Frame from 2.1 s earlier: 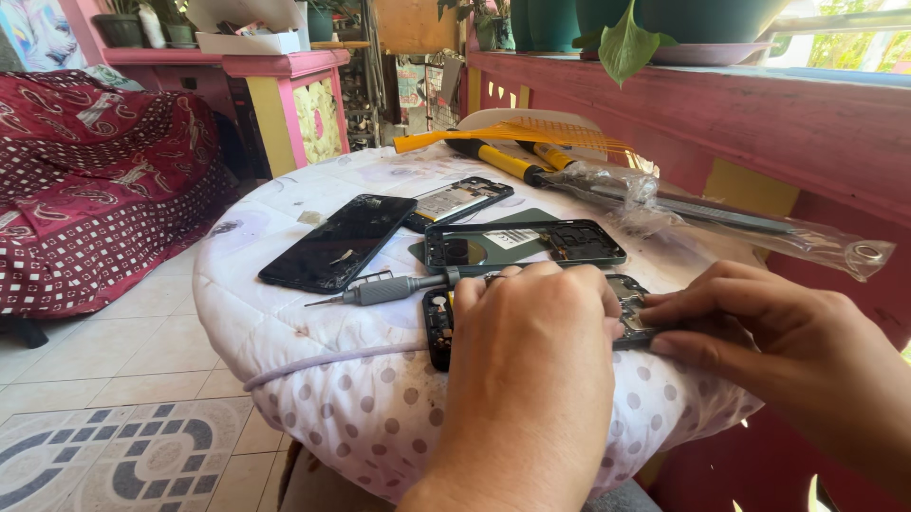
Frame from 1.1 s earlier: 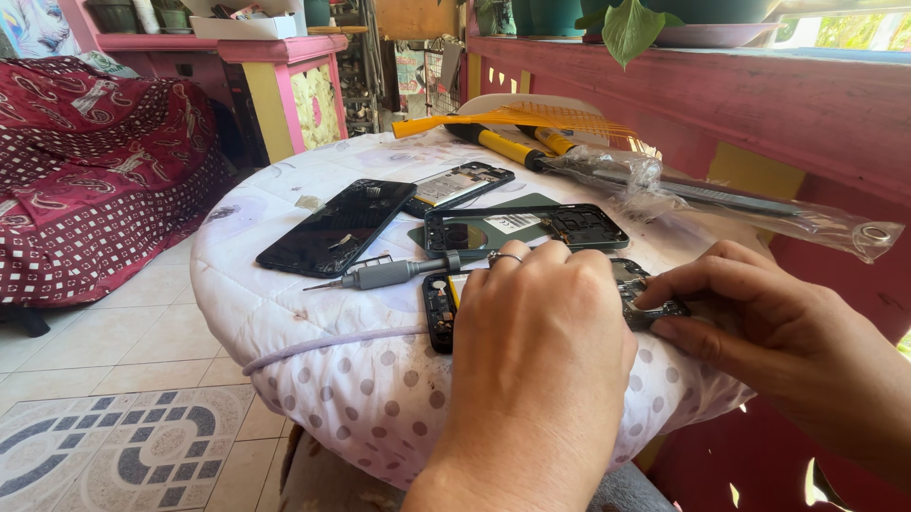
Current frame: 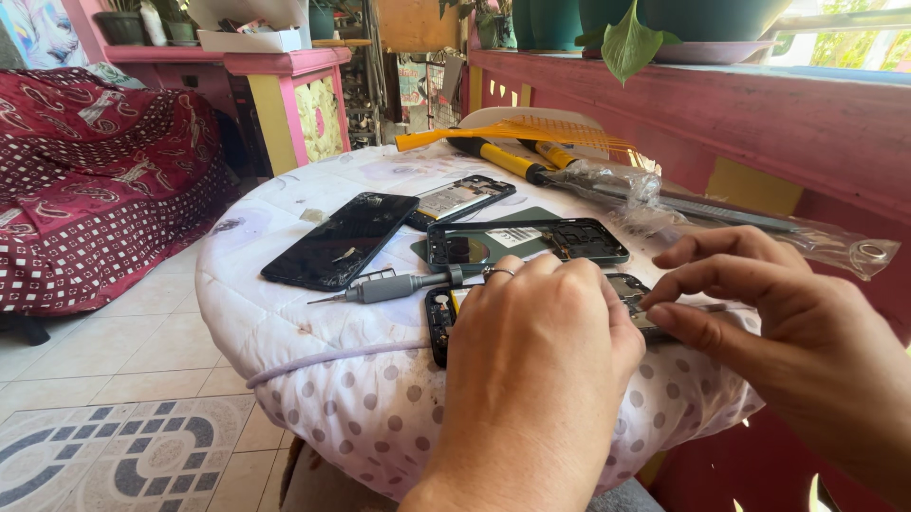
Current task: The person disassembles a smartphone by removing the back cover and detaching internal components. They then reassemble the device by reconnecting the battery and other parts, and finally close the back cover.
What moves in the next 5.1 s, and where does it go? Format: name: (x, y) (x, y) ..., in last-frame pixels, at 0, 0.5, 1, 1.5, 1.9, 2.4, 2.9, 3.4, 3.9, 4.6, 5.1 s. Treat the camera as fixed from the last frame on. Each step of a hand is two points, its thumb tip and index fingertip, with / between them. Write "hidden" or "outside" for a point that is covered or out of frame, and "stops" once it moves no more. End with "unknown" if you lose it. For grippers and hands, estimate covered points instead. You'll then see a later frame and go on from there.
left hand: (609, 294)/(586, 312) (623, 301)/(627, 296) (624, 314)/(609, 301) (613, 329)/(587, 324) (616, 335)/(587, 329) (611, 322)/(584, 323) (612, 330)/(588, 324) (610, 329)/(589, 320) (613, 333)/(591, 320) (608, 329)/(582, 321) (620, 337)/(592, 313)
right hand: (665, 320)/(658, 303) (657, 299)/(642, 304) (670, 302)/(655, 316) (696, 328)/(652, 309) (685, 336)/(647, 324) (686, 336)/(648, 323) (685, 338)/(646, 329) (692, 349)/(645, 331) (697, 351)/(647, 332) (716, 345)/(663, 326) (703, 349)/(651, 332)

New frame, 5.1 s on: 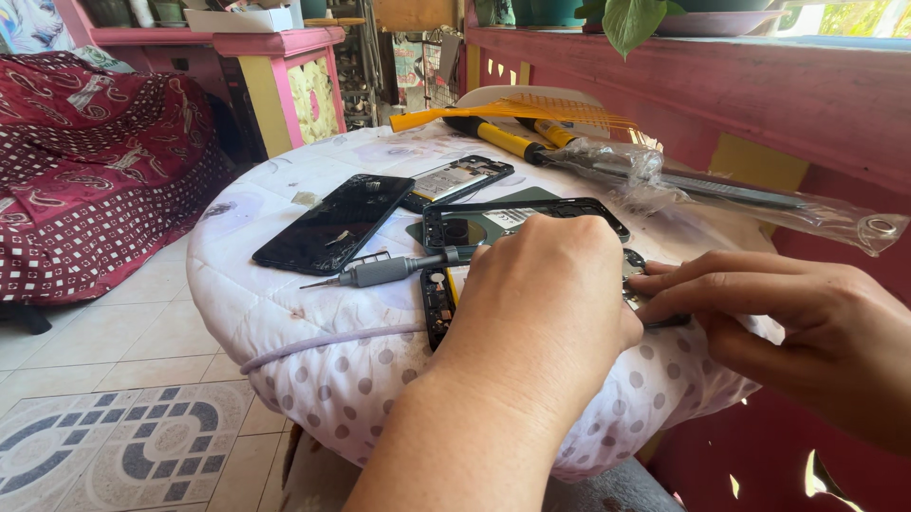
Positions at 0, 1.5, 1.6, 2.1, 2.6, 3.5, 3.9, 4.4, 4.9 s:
left hand: (622, 315)/(593, 290) (631, 316)/(598, 299) (630, 317)/(598, 300) (626, 320)/(594, 298) (626, 321)/(594, 299) (615, 299)/(602, 287) (616, 289)/(616, 277) (621, 289)/(616, 272) (619, 295)/(613, 274)
right hand: (706, 326)/(653, 309) (717, 320)/(661, 304) (715, 322)/(662, 306) (717, 321)/(652, 302) (722, 327)/(654, 308) (677, 323)/(656, 294) (680, 325)/(652, 295) stops

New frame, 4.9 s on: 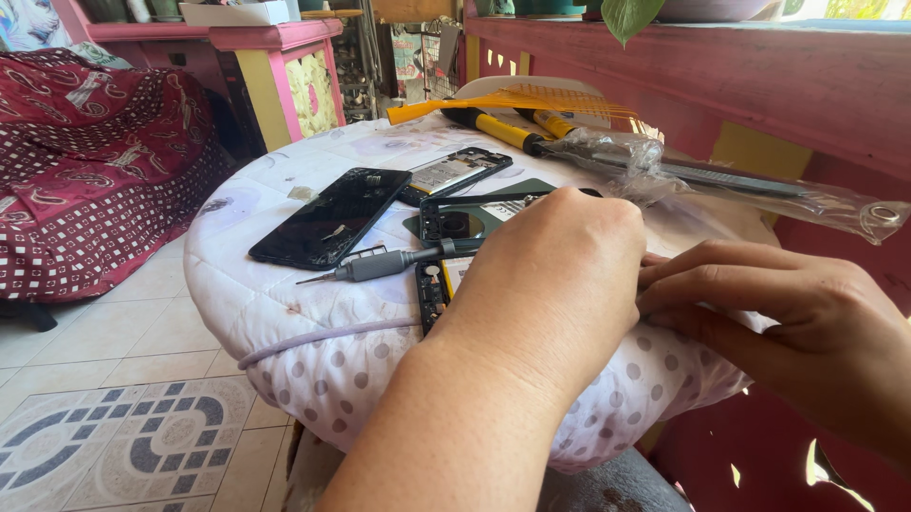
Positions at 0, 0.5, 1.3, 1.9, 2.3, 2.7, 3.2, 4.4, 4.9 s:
left hand: (619, 290)/(613, 268) (611, 277)/(617, 285) (609, 287)/(615, 295) (604, 285)/(619, 286) (604, 271)/(606, 282) (606, 280)/(620, 301) (604, 281)/(616, 300) (599, 278)/(627, 293) (598, 282)/(627, 299)
right hand: (680, 324)/(647, 303) (688, 326)/(649, 310) (679, 316)/(656, 291) stops

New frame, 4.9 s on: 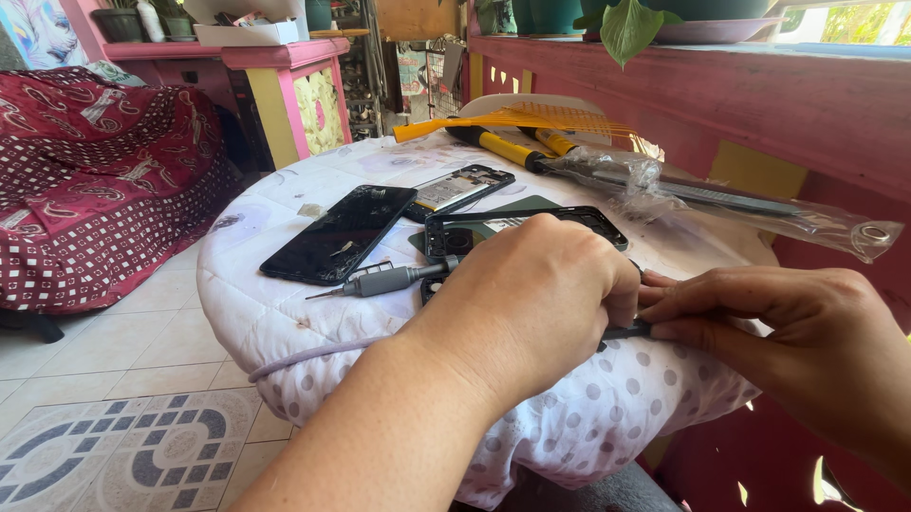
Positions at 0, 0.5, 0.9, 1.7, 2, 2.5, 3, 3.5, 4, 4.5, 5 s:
opened smartphone with exposed battery: (541, 304) (541, 304) (530, 312) (521, 320) stops
thin black antenna cable: hidden hidden hidden hidden hidden hidden (505, 318) (461, 400) hidden hidden hidden
left hand: (597, 300)/(626, 316) (594, 300)/(625, 312) (574, 300)/(585, 294) (582, 337)/(561, 320) (585, 338)/(562, 318) (389, 319)/(390, 301) (375, 330)/(383, 290) (381, 345)/(401, 320) (412, 366)/(430, 327) (571, 317)/(573, 314) (591, 330)/(568, 335)
right hand: (678, 330)/(655, 305) (679, 333)/(656, 309) (656, 338)/(643, 308) (635, 380)/(619, 339) (638, 348)/(621, 317) (623, 346)/(618, 338) (626, 343)/(619, 320) (557, 398)/(552, 379) (625, 336)/(614, 313) (639, 308)/(621, 299) (634, 316)/(620, 312)

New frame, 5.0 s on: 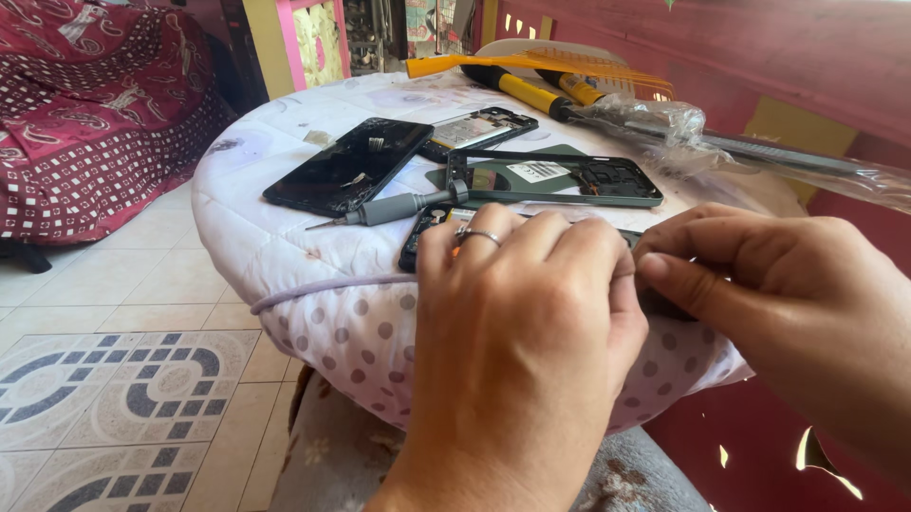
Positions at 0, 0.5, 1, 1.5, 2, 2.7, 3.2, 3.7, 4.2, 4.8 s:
left hand: (623, 274)/(598, 278) (604, 279)/(580, 260) (601, 282)/(580, 273) (630, 315)/(599, 292) (598, 275)/(579, 260) (591, 274)/(575, 268) (609, 293)/(586, 282) (630, 305)/(602, 291) (616, 297)/(598, 293) (599, 291)/(587, 289)
right hand: (657, 271)/(641, 268) (686, 298)/(650, 277) (680, 304)/(640, 290) (679, 305)/(640, 291) (676, 308)/(641, 284) (681, 310)/(641, 291) (674, 309)/(640, 290) (677, 310)/(643, 291) (682, 325)/(645, 301) (678, 324)/(639, 289)

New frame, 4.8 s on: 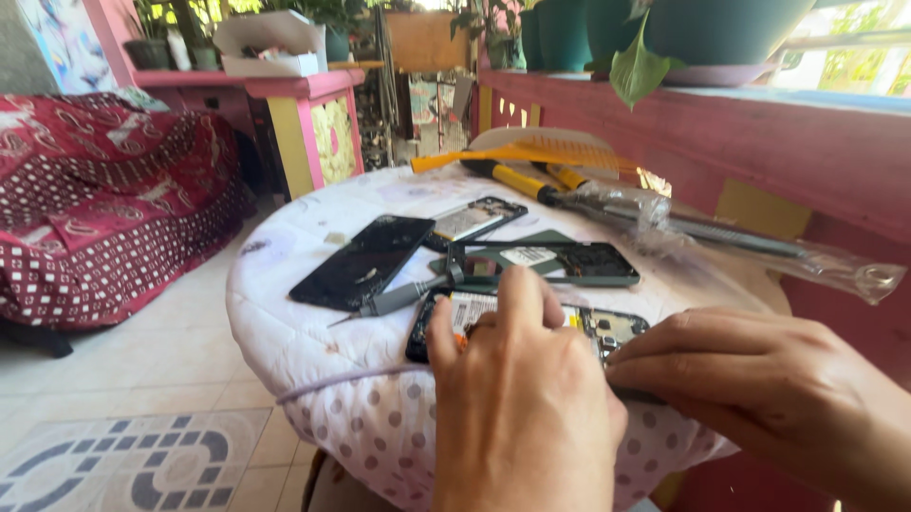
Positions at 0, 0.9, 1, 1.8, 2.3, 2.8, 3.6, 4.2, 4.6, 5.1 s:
opened smartphone with exposed battery: (534, 340) (534, 340) (534, 340) (541, 343) (548, 313) (575, 373) (564, 344) (567, 349) (565, 349) (559, 350)
thin black antenna cable: hidden hidden hidden (567, 389) (607, 388) (662, 387) (637, 372) (644, 373) hidden hidden
left hand: (588, 369)/(578, 367) (581, 372)/(564, 355) (583, 373)/(566, 358) (563, 448)/(545, 283) (631, 343)/(468, 252) (552, 287)/(510, 278) (527, 273)/(496, 258) (530, 289)/(499, 266) (533, 291)/(504, 261) (517, 268)/(478, 264)
right hand: (662, 399)/(623, 367) (661, 395)/(619, 367) (662, 397)/(619, 367) (665, 365)/(627, 342) (744, 306)/(709, 289) (655, 280)/(582, 276) (625, 261)/(604, 263) (619, 266)/(600, 262) (616, 264)/(587, 275) (616, 263)/(592, 270)

